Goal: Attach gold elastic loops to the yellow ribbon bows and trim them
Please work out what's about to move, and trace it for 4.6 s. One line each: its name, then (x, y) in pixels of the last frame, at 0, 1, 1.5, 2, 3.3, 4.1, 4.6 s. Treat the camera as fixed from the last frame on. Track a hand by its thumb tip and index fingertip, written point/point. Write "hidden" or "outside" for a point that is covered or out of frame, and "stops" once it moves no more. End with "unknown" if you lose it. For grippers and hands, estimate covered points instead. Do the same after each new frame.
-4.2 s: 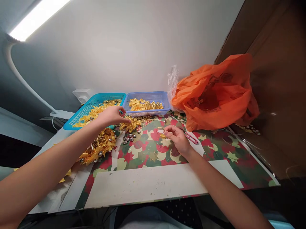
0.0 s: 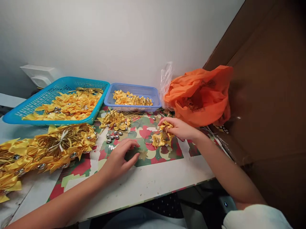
pink thread snips: (177, 133) (177, 133) (177, 133) (177, 133) (167, 129) (155, 145) (154, 146)
handful of yellow ribbon bows: (164, 132) (163, 145) (161, 140) (159, 135) stops
yellow bow with gold loop: (156, 141) (148, 145) (147, 144) (147, 138) (146, 148) (146, 147) (147, 150)
left hand: (137, 152)/(138, 150) (137, 150)/(142, 148) (145, 149)/(140, 150) (148, 145)/(144, 137) (145, 146)/(146, 144) (145, 148)/(147, 145) (143, 150)/(143, 150)
right hand: (167, 129)/(159, 127) (154, 153)/(156, 150) (149, 149)/(150, 146) (151, 141)/(152, 137) (170, 129)/(169, 136) (158, 144)/(152, 146) (156, 145)/(154, 153)

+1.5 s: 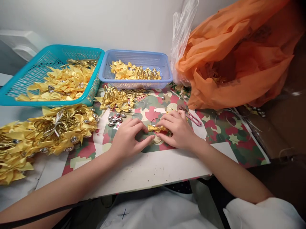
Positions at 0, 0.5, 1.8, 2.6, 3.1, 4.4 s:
pink thread snips: (191, 117) (191, 117) (180, 111) (163, 132) (162, 133) (163, 136)
handful of yellow ribbon bows: (171, 126) (168, 120) stops
yellow bow with gold loop: (153, 128) (152, 123) (150, 137) (150, 137) (151, 139) (149, 141)
left hand: (152, 134)/(146, 135) (154, 132)/(150, 121) (150, 133)/(151, 130) (149, 136)/(152, 133) (147, 138)/(148, 138) (145, 141)/(146, 141)
right hand: (156, 133)/(157, 130) (158, 126)/(159, 121) (185, 112)/(181, 121) (166, 131)/(160, 133) (163, 132)/(161, 141) (166, 135)/(160, 134)

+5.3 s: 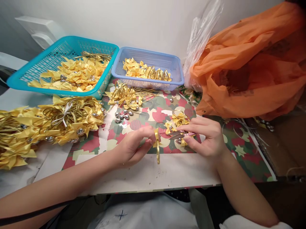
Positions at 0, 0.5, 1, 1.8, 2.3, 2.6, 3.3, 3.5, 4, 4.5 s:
pink thread snips: (181, 135) (172, 135) (166, 136) (164, 137) (165, 137) (164, 137) (172, 143) (190, 129) (170, 161) (171, 139)
yellow bow with gold loop: (157, 140) (153, 137) (155, 137) (155, 138) (155, 138) (155, 138) (153, 134) (160, 135) (165, 136) (152, 120)
left hand: (151, 141)/(156, 146) (160, 139)/(154, 139) (161, 143)/(166, 132) (162, 143)/(166, 134) (163, 143)/(166, 135) (163, 143)/(166, 135) (161, 139)/(158, 130) (155, 132)/(154, 116) (161, 143)/(164, 140) (151, 131)/(149, 107)
right hand: (183, 135)/(176, 132) (175, 135)/(169, 133) (169, 137)/(164, 132) (168, 138)/(163, 135) (168, 138)/(164, 136) (168, 138)/(164, 136) (158, 154)/(174, 151) (165, 143)/(184, 143) (166, 153)/(168, 160) (169, 134)/(170, 138)

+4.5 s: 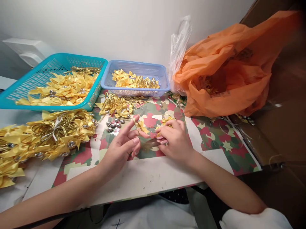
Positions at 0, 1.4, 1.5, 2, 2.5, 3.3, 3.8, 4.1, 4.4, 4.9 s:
pink thread snips: (162, 142) (179, 125) (179, 125) (186, 128) (159, 138) (173, 135) (185, 118) (192, 120) (201, 122) (177, 129)
yellow bow with gold loop: (142, 127) (142, 126) (143, 127) (145, 131) (140, 129) (139, 132) (142, 144) (145, 141) (145, 137) (144, 138)
yellow bow with gold loop: (160, 135) (152, 141) (152, 142) (153, 140) (148, 133) (149, 138) (146, 141) (147, 145) (148, 142) hidden
yellow bow with gold loop: hidden hidden hidden hidden hidden hidden (179, 138) (184, 137) (174, 144) (157, 147)
left hand: (140, 136)/(139, 114) (150, 145)/(142, 115) (151, 146)/(146, 117) (151, 144)/(147, 123) (145, 138)/(141, 118) (146, 138)/(144, 130) (144, 138)/(136, 146) (145, 140)/(152, 129) (152, 146)/(155, 127) (158, 149)/(156, 138)
right hand: (160, 137)/(160, 141) (158, 136)/(172, 137) (157, 136)/(171, 138) (176, 140)/(177, 139) (158, 142)/(169, 144) (173, 139)/(179, 141) (177, 131)/(187, 128) (184, 131)/(198, 127) (170, 136)/(196, 133) (150, 144)/(173, 143)

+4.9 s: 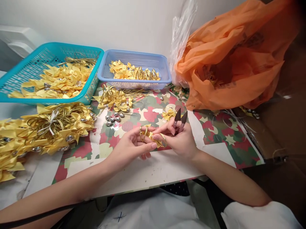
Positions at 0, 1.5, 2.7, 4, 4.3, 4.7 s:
pink thread snips: (179, 122) (159, 141) (159, 140) (163, 131) stops
yellow bow with gold loop: (144, 132) (145, 125) (146, 127) (142, 124) (143, 124) (144, 132)
yellow bow with gold loop: (158, 141) (149, 144) stops
left hand: (159, 143)/(157, 132) (153, 148)/(150, 140) (152, 151)/(148, 141) (153, 143)/(148, 137) (153, 145)/(148, 139) (154, 142)/(152, 138)
right hand: (151, 137)/(175, 136) (158, 139)/(173, 145) (154, 142)/(172, 143) (160, 133)/(174, 138) (160, 133)/(175, 139) (162, 132)/(176, 138)

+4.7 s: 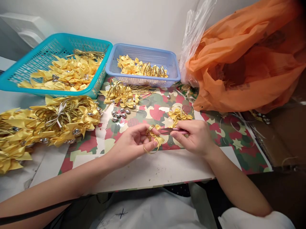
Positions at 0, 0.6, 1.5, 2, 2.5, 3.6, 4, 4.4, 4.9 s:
pink thread snips: (171, 130) (178, 132) (165, 156) (193, 118) (190, 123) (196, 112) (185, 129) (165, 155) (201, 111)
yellow bow with gold loop: (151, 130) (152, 128) (153, 128) (150, 129) (147, 126) (148, 129) (149, 130) (144, 127) (148, 132)
yellow bow with gold loop: hidden hidden hidden (180, 135) (167, 146) (172, 136) (162, 138) (158, 138) (155, 144)
left hand: (162, 141)/(158, 137) (162, 143)/(159, 131) (163, 140)/(156, 147) (158, 140)/(157, 118) (167, 150)/(159, 116) (162, 139)/(168, 132) (164, 142)/(171, 137) (165, 145)/(164, 143) (157, 134)/(163, 138)
right hand: (170, 131)/(183, 138) (162, 158)/(184, 142) (160, 149)/(169, 155) (193, 128)/(201, 126) (173, 144)/(193, 134) (173, 140)/(192, 127) (167, 139)/(185, 138) (166, 149)/(168, 152) (183, 114)/(195, 118)

